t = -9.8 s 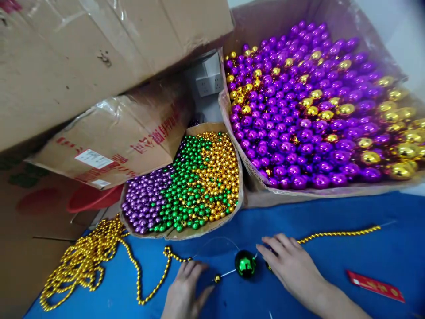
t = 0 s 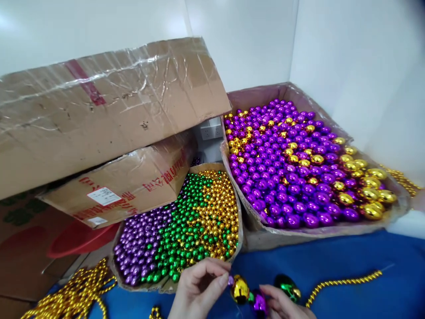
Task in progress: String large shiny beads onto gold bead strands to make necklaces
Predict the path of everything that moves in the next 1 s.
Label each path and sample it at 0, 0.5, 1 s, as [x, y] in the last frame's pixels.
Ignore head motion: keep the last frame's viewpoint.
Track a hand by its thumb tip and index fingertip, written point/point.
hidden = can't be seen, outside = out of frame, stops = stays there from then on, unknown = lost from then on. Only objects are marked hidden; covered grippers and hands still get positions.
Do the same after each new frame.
gold bead strand with large shiny beads: [260, 303] [269, 303] outside
small purple bead: [230, 281] [254, 270] [279, 259]
left hand: [229, 278]/[228, 282] [239, 242]/[241, 239] [290, 281]/[285, 261]

